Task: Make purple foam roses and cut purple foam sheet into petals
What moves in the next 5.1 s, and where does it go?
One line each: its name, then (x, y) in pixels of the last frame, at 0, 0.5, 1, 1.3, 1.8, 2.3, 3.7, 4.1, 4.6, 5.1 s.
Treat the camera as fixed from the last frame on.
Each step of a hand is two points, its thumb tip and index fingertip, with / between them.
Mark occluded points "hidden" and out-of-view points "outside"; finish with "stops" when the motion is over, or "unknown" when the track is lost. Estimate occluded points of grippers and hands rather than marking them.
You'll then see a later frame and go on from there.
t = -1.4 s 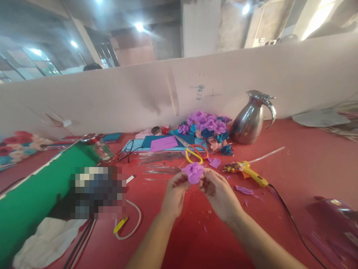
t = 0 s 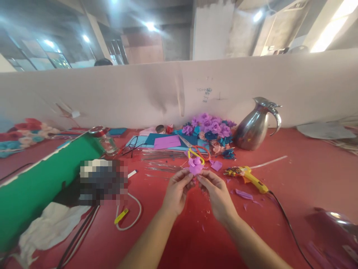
purple foam rose: (195, 166) (198, 182) (189, 173) (188, 161) (186, 160) (187, 161) (187, 162) (187, 162) (185, 162) (184, 159)
yellow hot glue gun: (248, 175) (248, 175) (248, 175) (248, 175) (247, 174) (247, 169) (210, 177) (212, 177) (228, 172) (254, 172)
left hand: (194, 175)/(193, 171) (196, 182)/(197, 178) (191, 176)/(186, 172) (187, 171)/(184, 169) (186, 169)/(184, 167) (186, 172)/(185, 168) (187, 171)/(187, 169) (187, 171)/(185, 169) (185, 171)/(183, 169) (183, 169)/(181, 166)
right hand: (198, 176)/(198, 175) (207, 173)/(205, 178) (214, 168)/(206, 176) (240, 163)/(238, 162) (249, 180)/(251, 179) (250, 166)/(247, 169) (209, 183)/(208, 184) (210, 184)/(209, 185) (223, 174)/(221, 175) (252, 169)/(254, 170)

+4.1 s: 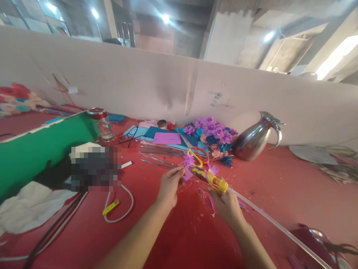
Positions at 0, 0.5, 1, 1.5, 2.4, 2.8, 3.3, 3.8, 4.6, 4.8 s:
purple foam rose: (189, 161) (187, 160) (187, 157) (182, 155) (181, 155) (181, 153) (194, 163) stops
yellow hot glue gun: (214, 180) (232, 178) (251, 182) (252, 185) stops
left hand: (188, 170)/(186, 168) (186, 170)/(184, 167) (185, 167)/(182, 164) (180, 164)/(178, 161) (179, 164)/(178, 162) (178, 163)/(176, 160) (187, 173)/(187, 169) stops
right hand: (209, 186)/(206, 187) (224, 179)/(220, 179) (249, 178)/(250, 179) (195, 183)/(191, 182) (186, 192)/(179, 195) (205, 174)/(198, 175) (202, 173)/(197, 174) (205, 172)/(201, 174) (207, 173)/(203, 173) (208, 174)/(204, 175)

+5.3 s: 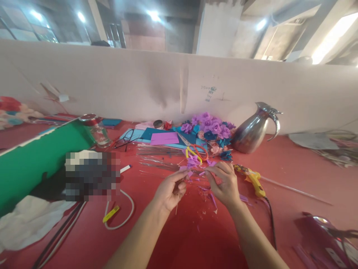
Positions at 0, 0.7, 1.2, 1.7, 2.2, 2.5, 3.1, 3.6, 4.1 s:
right hand: (209, 172)/(205, 173) (205, 171)/(201, 170) (206, 170)/(202, 170) (204, 175)/(199, 174) (203, 173)/(201, 172) (205, 172)/(202, 172) (202, 174)/(199, 172) (205, 173)/(201, 171) (198, 177)/(193, 174)

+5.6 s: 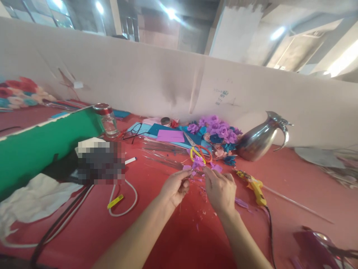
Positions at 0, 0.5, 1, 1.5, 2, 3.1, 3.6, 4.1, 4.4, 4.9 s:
purple foam rose: (197, 164) (196, 162) (189, 161) (197, 173) (194, 172) (190, 160) (194, 173) (184, 156) (188, 157) (183, 156)
left hand: (192, 172)/(191, 172) (190, 171)/(190, 169) (190, 168)/(186, 166) (197, 176)/(196, 171) (198, 175)/(195, 170) (195, 170)/(194, 167) (196, 176)/(197, 174) (191, 168)/(188, 168) (193, 169)/(189, 170) (191, 168)/(187, 167)
right hand: (208, 173)/(203, 171) (207, 175)/(201, 173) (211, 183)/(205, 185) (214, 170)/(204, 177) (219, 167)/(210, 176) (197, 180)/(192, 180) (196, 182)/(192, 185) (192, 182)/(185, 181) (191, 183)/(184, 184) (194, 182)/(187, 181)

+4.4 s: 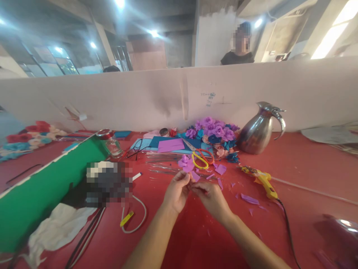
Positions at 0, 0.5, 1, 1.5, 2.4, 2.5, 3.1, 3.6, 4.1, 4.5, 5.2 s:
purple foam rose: (186, 164) (181, 164) (194, 175) (214, 197) (217, 209) (216, 210) (217, 213) (211, 212) stops
left hand: (191, 175)/(189, 176) (190, 174)/(186, 174) (197, 182)/(195, 180) (209, 197)/(207, 196) (210, 206)/(210, 204) (211, 206)/(210, 205) (211, 210)/(207, 210) (207, 207)/(205, 208) (202, 204)/(201, 203) (204, 207)/(203, 204) (205, 207)/(203, 206)
right hand: (194, 189)/(188, 191) (197, 187)/(190, 187) (204, 178)/(202, 181) (219, 183)/(214, 187) (212, 191)/(215, 197) (213, 191)/(216, 199) (211, 201)/(214, 206) (218, 175)/(213, 191) (212, 188)/(215, 198) (211, 196)/(211, 200) (213, 197)/(213, 198)

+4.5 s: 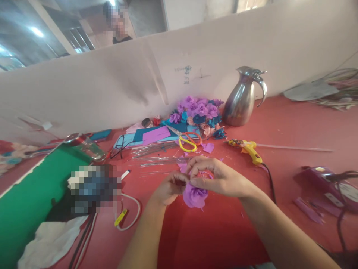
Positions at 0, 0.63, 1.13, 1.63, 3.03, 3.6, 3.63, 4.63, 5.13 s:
purple foam rose: (195, 194) (194, 196) (187, 181) (185, 175) (173, 156) (162, 152) (162, 152) (160, 154) (165, 155)
left hand: (190, 193)/(189, 190) (191, 192)/(189, 192) (188, 183)/(185, 182) unknown
right hand: (191, 183)/(192, 187) (192, 185)/(194, 185) (195, 162)/(192, 170) (193, 164)/(196, 172) (195, 155)/(196, 160) (182, 180)/(180, 184) (182, 180)/(180, 184) (182, 181)/(178, 184) (181, 178)/(177, 181)

